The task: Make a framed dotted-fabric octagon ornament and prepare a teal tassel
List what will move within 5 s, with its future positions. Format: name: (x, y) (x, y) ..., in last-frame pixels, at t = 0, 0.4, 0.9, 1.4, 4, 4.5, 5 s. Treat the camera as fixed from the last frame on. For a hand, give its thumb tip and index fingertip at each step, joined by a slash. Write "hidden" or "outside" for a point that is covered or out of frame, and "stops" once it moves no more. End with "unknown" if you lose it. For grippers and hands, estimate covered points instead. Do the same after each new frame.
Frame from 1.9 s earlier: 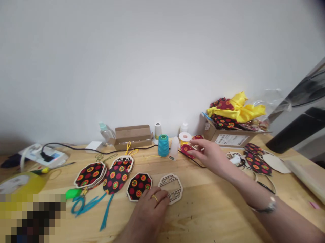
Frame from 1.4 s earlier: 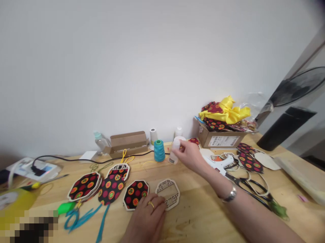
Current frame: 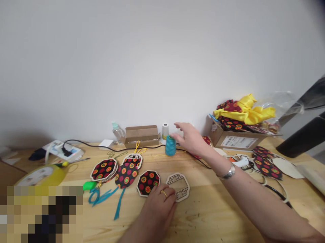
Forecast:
teal thread spool: (170, 146) (171, 146) (207, 175) (187, 197) (179, 162) stops
wooden lattice octagon panel: (178, 187) (178, 187) (178, 174) (175, 156) (170, 157) stops
left hand: (173, 201)/(180, 199) (176, 200)/(179, 199) (171, 185)/(172, 188) (168, 161)/(172, 158) (155, 178)/(159, 161) (193, 241)/outside (156, 201)/(155, 207)
right hand: (174, 133)/(174, 124) (173, 146)/(170, 134) (212, 178)/(206, 156) (192, 199)/(182, 178) unknown

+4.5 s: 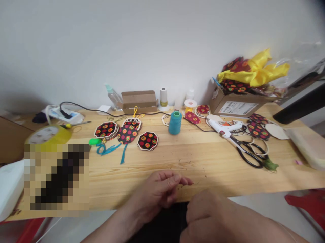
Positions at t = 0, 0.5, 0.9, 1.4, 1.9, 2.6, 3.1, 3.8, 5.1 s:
thin teal thread strand: hidden hidden (176, 162) (165, 126) (187, 134) (192, 132) (191, 128) (190, 123) (166, 120)
left hand: (180, 172)/(185, 183) (152, 149)/(151, 153) (172, 157)/(172, 165) (158, 143)/(161, 149) (161, 145)/(164, 151) (183, 140)/(184, 146) (155, 187)/(153, 198) (182, 132)/(180, 138) (166, 120)/(172, 124)

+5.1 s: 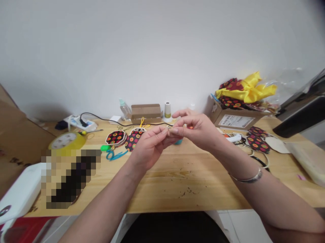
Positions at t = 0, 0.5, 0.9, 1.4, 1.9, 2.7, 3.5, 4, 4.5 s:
thin teal thread strand: (170, 131) (170, 130) (172, 130) (177, 127) (184, 121) (175, 137) (177, 140) (180, 143) (188, 138)
left hand: (170, 131)/(174, 134) (170, 134)/(169, 143) (169, 134)/(173, 144) (172, 139)/(173, 149) (156, 133)/(153, 127) (176, 138)/(181, 142) (174, 139)/(176, 142) (177, 142)/(178, 144) (178, 143)/(180, 146)
right hand: (172, 130)/(173, 134) (177, 122)/(175, 129) (184, 120)/(181, 123) (189, 116)/(190, 119) (189, 123)/(192, 127) (176, 130)/(180, 136) unknown

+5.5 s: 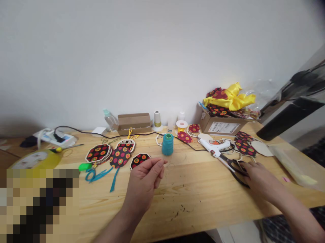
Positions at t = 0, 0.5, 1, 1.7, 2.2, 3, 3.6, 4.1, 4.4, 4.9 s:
black scissors: (239, 170) (250, 163) (268, 175) (245, 148) (255, 141) (254, 145) (187, 191) (188, 185) (187, 187) (185, 190)
thin wooden outline frame: (247, 161) (258, 145) (258, 140) (259, 134) (244, 144) (222, 159) stops
thin teal thread strand: (167, 162) (165, 161) (167, 161) (165, 160) (163, 160) (162, 160) (157, 158) (156, 155) (156, 154) (159, 157)
left hand: (164, 162)/(166, 162) (162, 162)/(164, 162) (164, 161)/(166, 161) (162, 161)/(164, 160) (159, 160)/(161, 160) (158, 160)/(160, 160) (155, 160)/(158, 158) (154, 158)/(156, 155) (154, 160)/(157, 155) (157, 166)/(161, 159)
right hand: (246, 172)/(238, 166) (261, 159)/(252, 157) (259, 166)/(266, 168) (245, 150)/(239, 134) (247, 137)/(243, 134) (253, 130)/(242, 135) (174, 216)/(180, 183) (187, 198)/(184, 200) (195, 185)/(179, 203) (188, 182)/(179, 211)

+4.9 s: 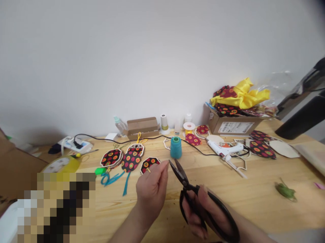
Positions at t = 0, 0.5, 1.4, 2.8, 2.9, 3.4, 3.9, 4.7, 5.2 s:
black scissors: (196, 196) (196, 194) (216, 183) (219, 186) stops
thin teal thread strand: (168, 161) (171, 164) (170, 163) (178, 170) (178, 172) (191, 168) (201, 162) (180, 195) (177, 192)
left hand: (166, 170)/(170, 163) (168, 173)/(173, 165) (167, 169)/(170, 163) (177, 174)/(180, 171) (178, 176)/(182, 171) (175, 176)/(181, 181) (166, 176)/(169, 175) (177, 174)/(178, 177) (175, 171)/(176, 174)
right hand: (199, 188)/(191, 218) (200, 187)/(189, 215) (221, 188)/(223, 190) (178, 172)/(176, 168) (178, 172)/(178, 172) (209, 153)/(212, 158) (213, 149)/(215, 155) outside outside

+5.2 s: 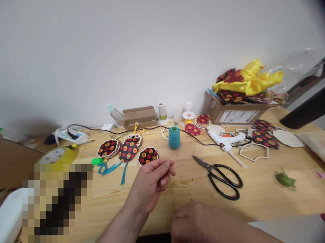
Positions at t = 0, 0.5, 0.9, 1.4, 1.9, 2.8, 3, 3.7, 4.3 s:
black scissors: (218, 176) (218, 176) (218, 176) (218, 176) (214, 174) (209, 195) (207, 199) (200, 192) (198, 190)
thin teal thread strand: (173, 182) (173, 183) (172, 185) (172, 163) (172, 163) (172, 165) (172, 168) (174, 175) (174, 174)
left hand: (172, 162)/(173, 164) (171, 161)/(173, 163) (168, 159)/(171, 161) (170, 161)/(172, 163) (170, 161)/(171, 162) (171, 164)/(173, 166) (171, 165)/(173, 168) (176, 174)/(176, 189) (175, 175)/(174, 190)
right hand: outside outside outside (184, 241)/outside (221, 175)/(214, 166) (203, 217)/(201, 197) (197, 220)/(207, 209) (189, 207)/(199, 201) (188, 202)/(196, 204)

